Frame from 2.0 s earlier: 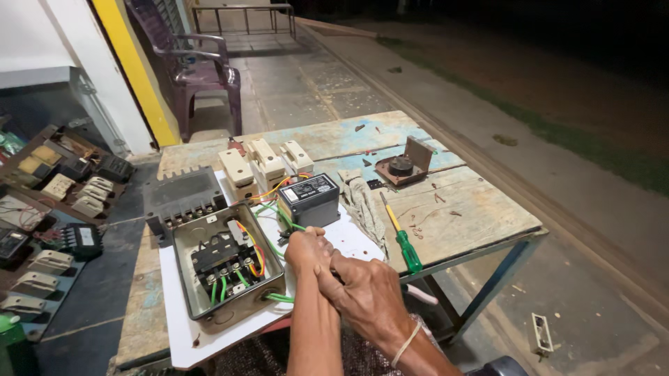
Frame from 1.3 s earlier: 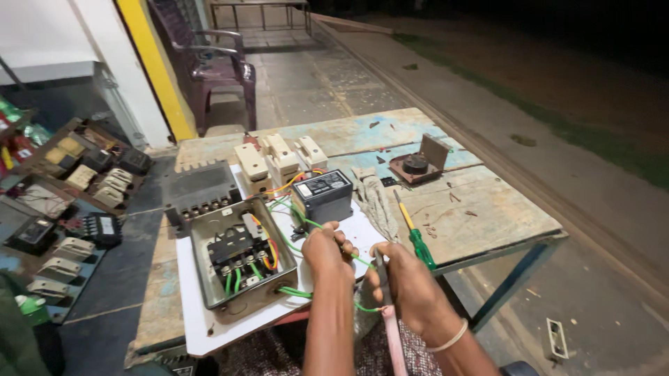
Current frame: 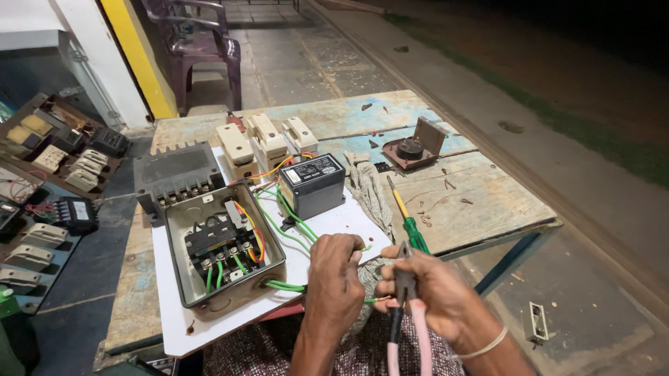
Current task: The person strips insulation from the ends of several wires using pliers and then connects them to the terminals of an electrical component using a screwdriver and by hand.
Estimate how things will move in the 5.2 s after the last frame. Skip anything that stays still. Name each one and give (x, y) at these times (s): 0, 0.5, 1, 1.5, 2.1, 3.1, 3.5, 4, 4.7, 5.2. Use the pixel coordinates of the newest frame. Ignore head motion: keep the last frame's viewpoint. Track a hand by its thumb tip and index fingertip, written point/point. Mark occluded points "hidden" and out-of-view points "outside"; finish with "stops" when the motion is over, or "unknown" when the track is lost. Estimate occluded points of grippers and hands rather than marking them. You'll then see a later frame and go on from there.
pink-handled pliers: (407, 307) (436, 264) (420, 269) (409, 274) (412, 277) (421, 235) (428, 246) (418, 260) (392, 279) (391, 269)
green insulated wires: (350, 250) (352, 243) (344, 236) (345, 240) (347, 244) (350, 245) (347, 242) (350, 246) (342, 237) (342, 243)
left hand: (353, 250)/(363, 252) (356, 246)/(362, 243) (354, 241)/(359, 235) (356, 244)/(357, 237) (357, 246)/(362, 239) (365, 248)/(367, 259) (354, 248)/(361, 248) (354, 253)/(359, 227) (345, 246)/(339, 231) (347, 245)/(349, 238)
right hand: (396, 256)/(382, 254) (429, 236)/(415, 237) (420, 308)/(418, 294) (420, 304)/(415, 265) (426, 303)/(415, 267) (449, 241)/(446, 232) (428, 269)/(433, 259) (421, 280)/(422, 258) (382, 293)/(387, 302) (378, 290)/(383, 270)

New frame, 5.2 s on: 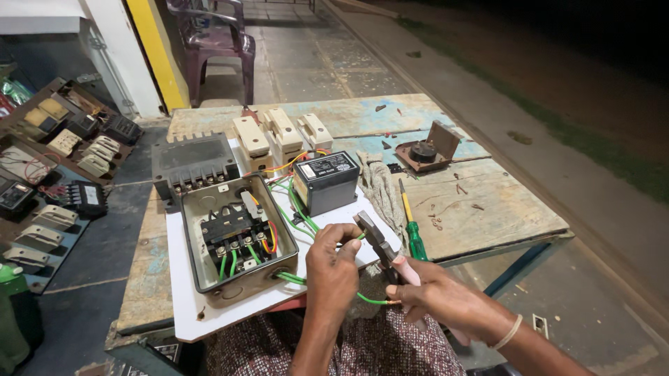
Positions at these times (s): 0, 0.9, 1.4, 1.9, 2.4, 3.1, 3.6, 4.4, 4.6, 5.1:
pink-handled pliers: (398, 268) (378, 266) (403, 261) (448, 209) (404, 256) (394, 255) (392, 250) (392, 260) (390, 261) (396, 240)
green insulated wires: (352, 240) (352, 240) (344, 242) (348, 226) (348, 219) (341, 227) (339, 229) (338, 224) (337, 223) (332, 224)
left hand: (357, 242)/(359, 235) (381, 226)/(357, 250) (371, 220)/(344, 256) (344, 228)/(353, 234) (345, 227)/(354, 225) (351, 234)/(356, 235) (352, 230)/(358, 225) (351, 234)/(351, 233) (347, 235)/(351, 232) (351, 232)/(360, 222)
right hand: (385, 289)/(390, 270) (370, 300)/(370, 274) (381, 276)/(389, 250) (448, 207)/(437, 194) (400, 290)/(397, 258) (404, 285)/(408, 245) (409, 274)/(400, 223) (394, 297)/(385, 261) (391, 298)/(388, 258) (408, 253)/(391, 209)

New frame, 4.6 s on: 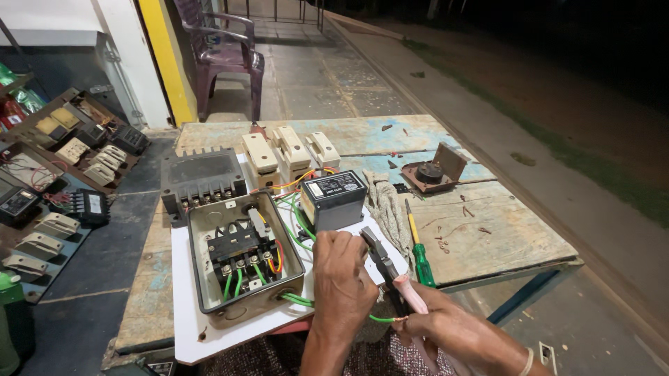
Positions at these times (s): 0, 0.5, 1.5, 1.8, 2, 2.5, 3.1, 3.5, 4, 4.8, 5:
pink-handled pliers: (399, 285) (406, 263) (399, 274) (392, 275) (399, 264) (388, 259) (416, 272) (407, 283) (409, 286) (406, 298) (406, 298)
green insulated wires: (347, 245) (342, 245) (344, 244) (344, 242) (342, 235) (342, 236) (317, 218) (310, 216) (312, 214) (310, 221) (311, 221)
left hand: (357, 257)/(362, 255) (361, 254)/(370, 244) (364, 246)/(357, 253) (366, 249)/(361, 253) (363, 244)/(360, 241) (322, 216)/(334, 212) (321, 222)/(330, 224) (320, 220)/(327, 222) (324, 215)/(329, 220) (324, 222)/(327, 224) (323, 222)/(328, 223)
right hand: (401, 323)/(397, 281) (418, 277)/(401, 232) (394, 304)/(387, 281) (373, 247)/(363, 258) (367, 245)/(366, 227) (369, 271)/(361, 249) (339, 271)/(361, 271) (333, 267)/(349, 266) (331, 280)/(341, 277) (334, 292)/(359, 297) (337, 296)/(360, 298)

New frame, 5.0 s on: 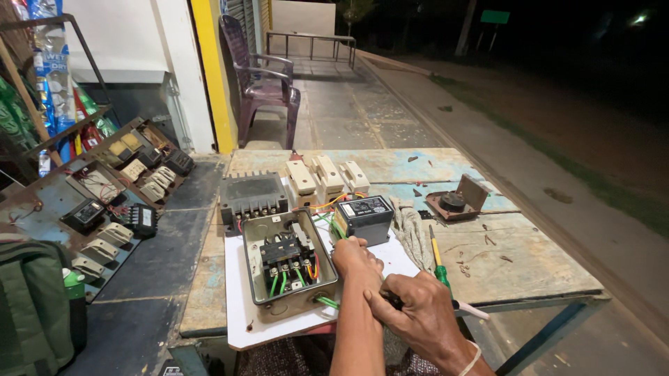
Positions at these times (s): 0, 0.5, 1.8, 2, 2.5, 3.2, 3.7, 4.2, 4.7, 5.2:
pink-handled pliers: (431, 304) hidden (476, 304) (460, 307) (440, 289) (424, 279) (424, 291) (424, 283) (429, 264) (429, 288)
green insulated wires: (344, 238) hidden (388, 271) (390, 259) (386, 253) (377, 252) (369, 253) stops
left hand: (354, 240)/(359, 241) (336, 239)/(343, 241) (385, 280)/(394, 269) (386, 267)/(394, 259) (389, 255)/(392, 261) (391, 259)/(391, 263) (390, 273)/(394, 267) (390, 259)/(393, 252) (393, 262)/(399, 258) (396, 260)/(394, 262)
right hand: (370, 298)/(390, 302) (381, 292)/(395, 304) (462, 339)/(446, 328) (452, 340)/(447, 307) (451, 321)/(457, 270) (424, 298)/(431, 272) (425, 322)/(413, 312) (427, 305)/(428, 289) (432, 277)/(424, 240) (428, 321)/(425, 300)

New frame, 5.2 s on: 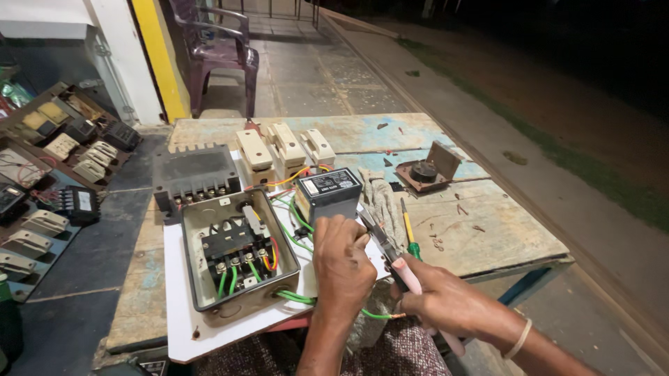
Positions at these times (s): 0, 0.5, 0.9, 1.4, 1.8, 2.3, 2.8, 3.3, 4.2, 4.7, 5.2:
pink-handled pliers: (398, 266) (397, 267) (397, 256) (394, 262) (393, 270) (390, 250) (410, 270) (433, 249) (455, 229) (464, 233) (464, 233)
green insulated wires: (332, 234) (332, 237) (333, 238) (337, 240) (338, 232) (333, 232) (307, 218) (331, 249) (355, 242) (364, 238) (372, 239)
left hand: (362, 239)/(360, 242) (358, 242)/(361, 242) (360, 235)/(366, 237) (361, 235)/(358, 242) (358, 228)/(355, 227) (313, 215)/(324, 211) (306, 216)/(314, 217) (309, 213)/(313, 215) (355, 255)/(360, 237) (356, 254)/(359, 243) (364, 254)/(367, 244)
right hand: (398, 304)/(394, 279) (394, 297)/(394, 278) (404, 277)/(395, 229) (382, 286)/(386, 245) (352, 223)/(343, 226) (357, 276)/(365, 262) (324, 278)/(357, 286) (358, 283)/(392, 306) (435, 203)/(443, 192) (389, 238)/(379, 237) (384, 233)/(379, 236)

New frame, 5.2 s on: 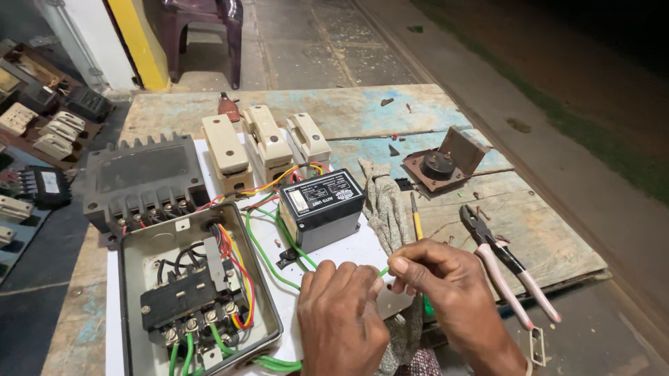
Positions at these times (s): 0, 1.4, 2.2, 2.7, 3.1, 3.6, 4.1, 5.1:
green insulated wires: (382, 273) (366, 270) (364, 270) (364, 272) (364, 271) (367, 270) (365, 269) (367, 277)
left hand: (371, 296)/(376, 283) (372, 271)/(376, 274) (363, 270)/(366, 268) (369, 265)/(369, 267) (356, 252)/(358, 254) (361, 278)/(365, 275) (362, 278)/(362, 276) (362, 280)/(359, 282)
right hand: (398, 265)/(390, 266) (395, 260)/(381, 260) (388, 266)/(378, 268) (386, 270)/(380, 271) (386, 269)/(378, 270) (399, 260)/(386, 263) (372, 267)/(375, 248) (381, 279)/(383, 266)

